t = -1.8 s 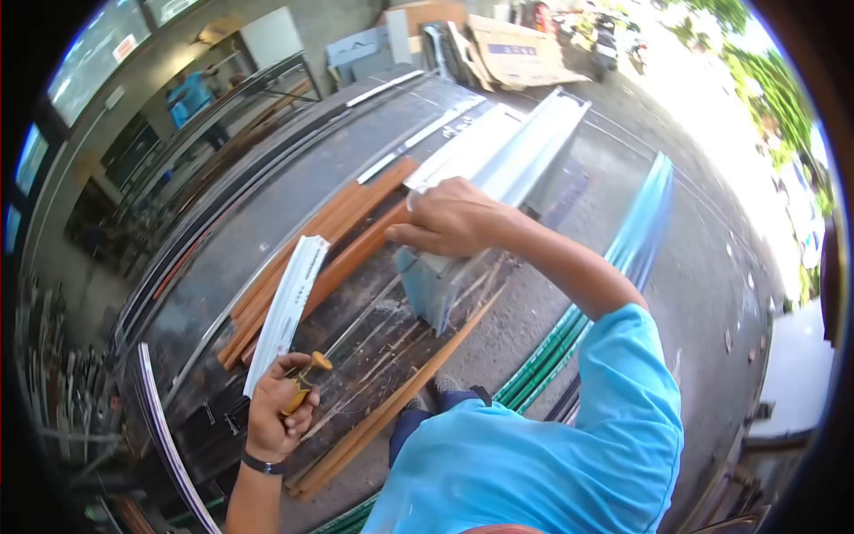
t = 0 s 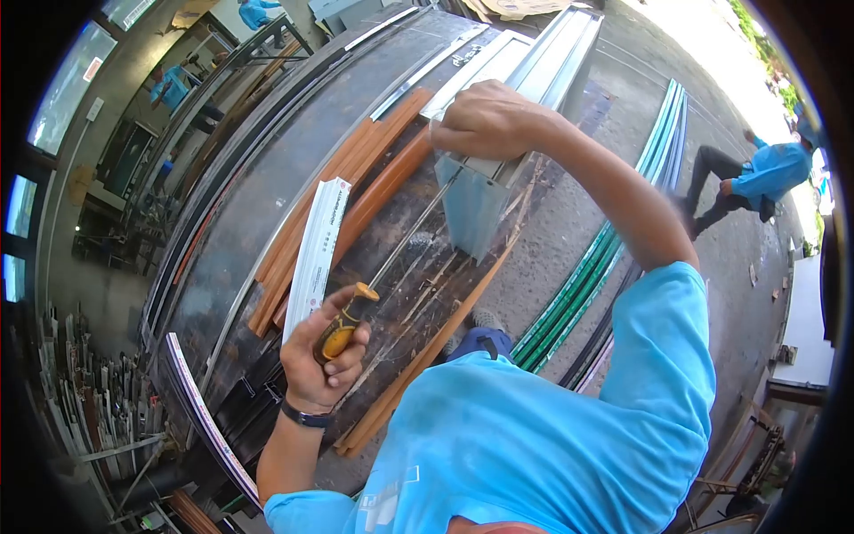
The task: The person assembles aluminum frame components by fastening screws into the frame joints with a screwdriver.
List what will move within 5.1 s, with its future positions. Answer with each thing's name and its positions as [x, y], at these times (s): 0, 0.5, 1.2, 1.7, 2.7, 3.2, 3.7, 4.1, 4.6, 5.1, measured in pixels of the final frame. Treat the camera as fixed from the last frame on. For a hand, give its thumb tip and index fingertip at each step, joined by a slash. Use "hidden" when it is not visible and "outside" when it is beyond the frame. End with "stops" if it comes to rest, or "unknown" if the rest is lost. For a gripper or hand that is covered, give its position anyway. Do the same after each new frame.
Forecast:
long screwdriver with yellow and black handle: [372, 283] [374, 284] [345, 300] [351, 313] [348, 311] [347, 323] [360, 301] [356, 321] stops
white U-shaped aluminum frame: [543, 79] [537, 76] [498, 159] [482, 181] [464, 218] [459, 220] [464, 207] [458, 223] [458, 234] [459, 245]
left hand: [348, 327]/[349, 288] [349, 343]/[359, 289] [349, 331]/[330, 294] [355, 338]/[341, 296] [352, 341]/[349, 302] [350, 345]/[347, 304] [353, 319]/[363, 287] [350, 334]/[354, 302] unknown
right hand: [431, 127]/[479, 143] [425, 128]/[469, 139] [463, 125]/[462, 121] [424, 120]/[461, 126] [436, 127]/[462, 128] [434, 127]/[454, 123] [441, 117]/[449, 107] [422, 124]/[446, 122] unknown

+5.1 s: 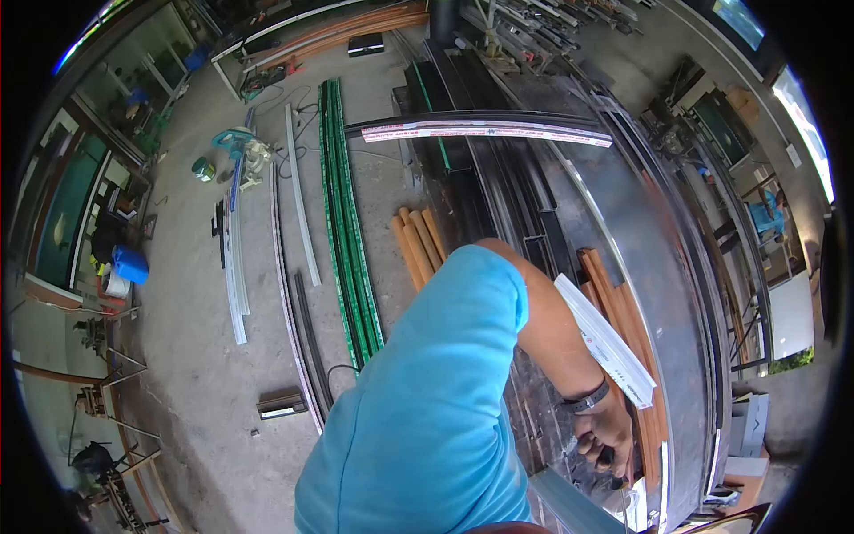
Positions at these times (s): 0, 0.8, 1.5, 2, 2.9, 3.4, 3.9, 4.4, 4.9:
long screwdriver with yellow and black handle: [614, 479] [627, 489] [641, 503] [632, 493] [631, 496] [630, 497] [631, 494] stops
white U-shaped aluminum frame: [574, 506] [580, 506] outside outside outside outside outside outside outside
left hand: [619, 476]/[626, 478] [617, 483]/[634, 494] [628, 491]/[658, 496] [625, 484]/[640, 477] [639, 484]/[638, 481] [628, 480]/[652, 486] [623, 487]/[640, 485] [628, 484]/[653, 496] [630, 490]/[647, 492]

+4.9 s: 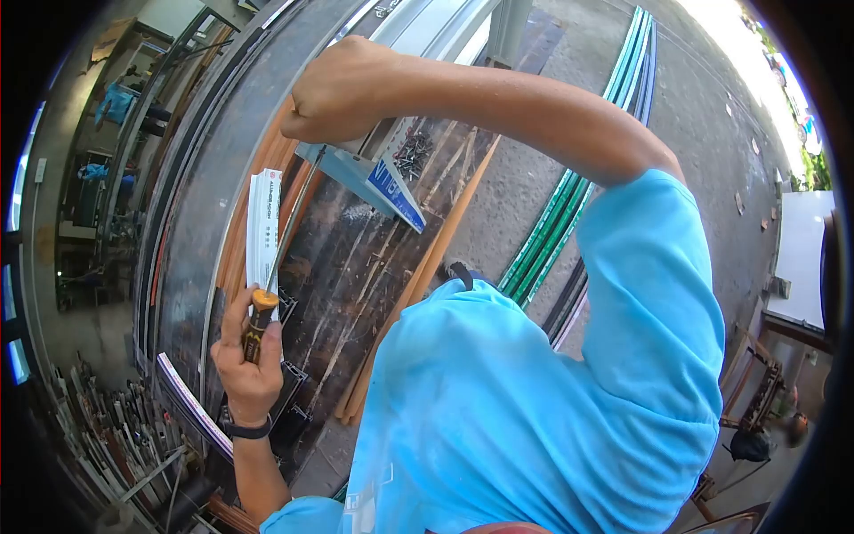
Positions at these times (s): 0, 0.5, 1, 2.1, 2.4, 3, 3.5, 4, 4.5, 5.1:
long screwdriver with yellow and black handle: [268, 290] [270, 287] [265, 284] [258, 280] [280, 281] [270, 270] [278, 267] [277, 265] [285, 268] [288, 269]
white U-shaped aluminum frame: [424, 37] [420, 39] [399, 69] [415, 29] [419, 21] [435, 26] [428, 23] [430, 21] [433, 21] [443, 16]
left hand: [271, 325]/[253, 287] [270, 317]/[245, 282] [267, 321]/[243, 285] [266, 313]/[233, 275] [276, 325]/[270, 286] [294, 301]/[267, 265] [279, 289]/[253, 253] [278, 289]/[258, 253] [285, 299]/[269, 258] [288, 302]/[269, 265]
right hand: [296, 117]/[344, 117] [303, 113]/[348, 114] [291, 117]/[344, 106] [294, 112]/[338, 100] [295, 113]/[339, 102] [308, 106]/[349, 103] [312, 102]/[345, 102] [312, 98]/[347, 98] [312, 102]/[355, 98] [321, 97]/[357, 97]

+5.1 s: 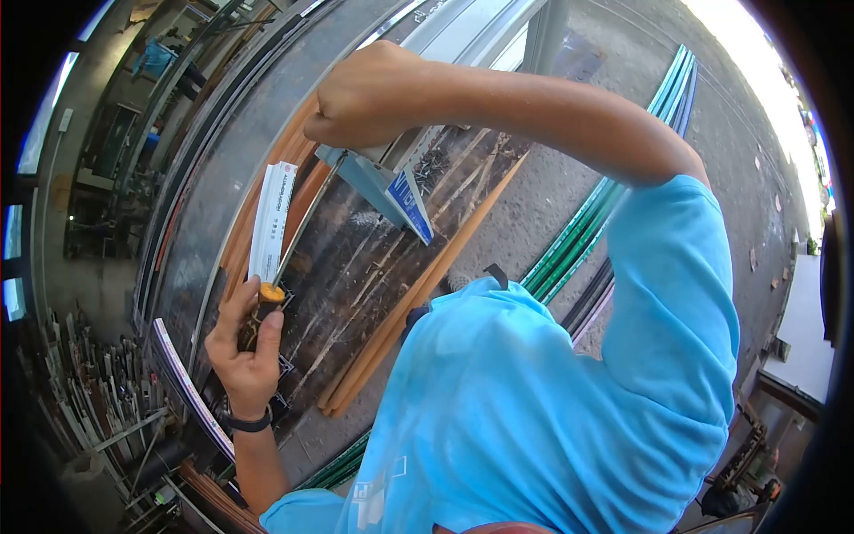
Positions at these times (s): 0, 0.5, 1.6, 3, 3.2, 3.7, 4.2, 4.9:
long screwdriver with yellow and black handle: [275, 284] [290, 280] [299, 289] [266, 288] [274, 296] [279, 290] [274, 289] [262, 281]
white U-shaped aluminum frame: [462, 43] [465, 34] [464, 37] [435, 48] [443, 52] [450, 58] [452, 62] [455, 63]
left hand: [271, 315]/[258, 278] [275, 317]/[256, 278] [270, 324]/[248, 281] [261, 322]/[240, 282] [251, 325]/[269, 285] [261, 316]/[262, 270] [262, 325]/[253, 279] [262, 319]/[249, 276]
right hand: [325, 118]/[363, 120] [317, 117]/[370, 115] [319, 122]/[365, 120] [307, 137]/[347, 133] [311, 133]/[355, 131] [318, 124]/[359, 126] [311, 133]/[352, 132] [311, 133]/[350, 134]

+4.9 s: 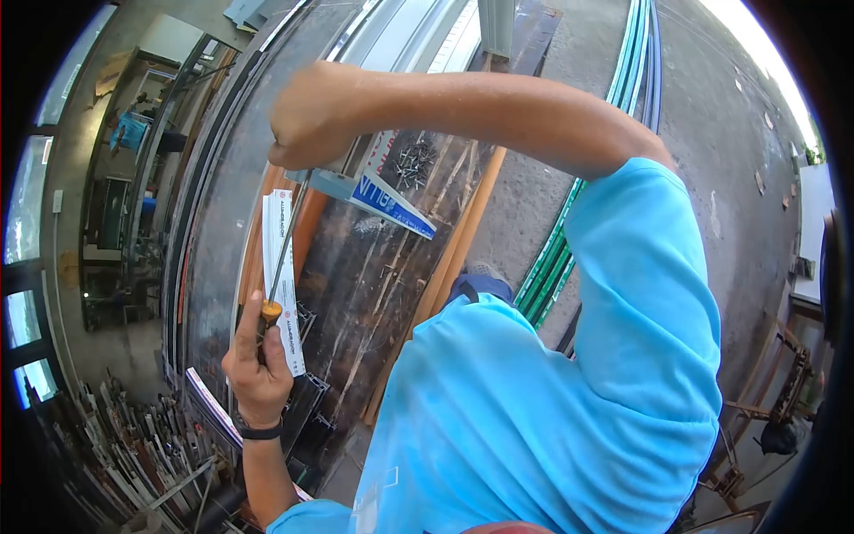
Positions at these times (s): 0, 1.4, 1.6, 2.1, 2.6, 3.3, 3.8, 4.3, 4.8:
long screwdriver with yellow and black handle: [272, 299] [321, 276] stops
white U-shaped aluminum frame: [400, 47] [574, 124] [599, 138] [567, 132] [577, 132] [444, 131] [442, 136] [454, 155] [441, 155]
left hand: [274, 331]/[254, 292] [450, 340]/[446, 342] [486, 356]/[490, 357] [338, 267]/[358, 249] [347, 231]/[367, 220] [371, 237]/[311, 215] [413, 232]/[364, 212] [377, 278]/[331, 257] [299, 320]/[266, 309]
right hand: [283, 145]/[322, 138] [541, 226]/[556, 236] [536, 178]/[550, 184] [464, 13]/[477, 9] [546, 0]/[530, 13] [500, 10]/outside [511, 26]/[512, 20] [500, 28]/[510, 15] [472, 160]/[481, 137]

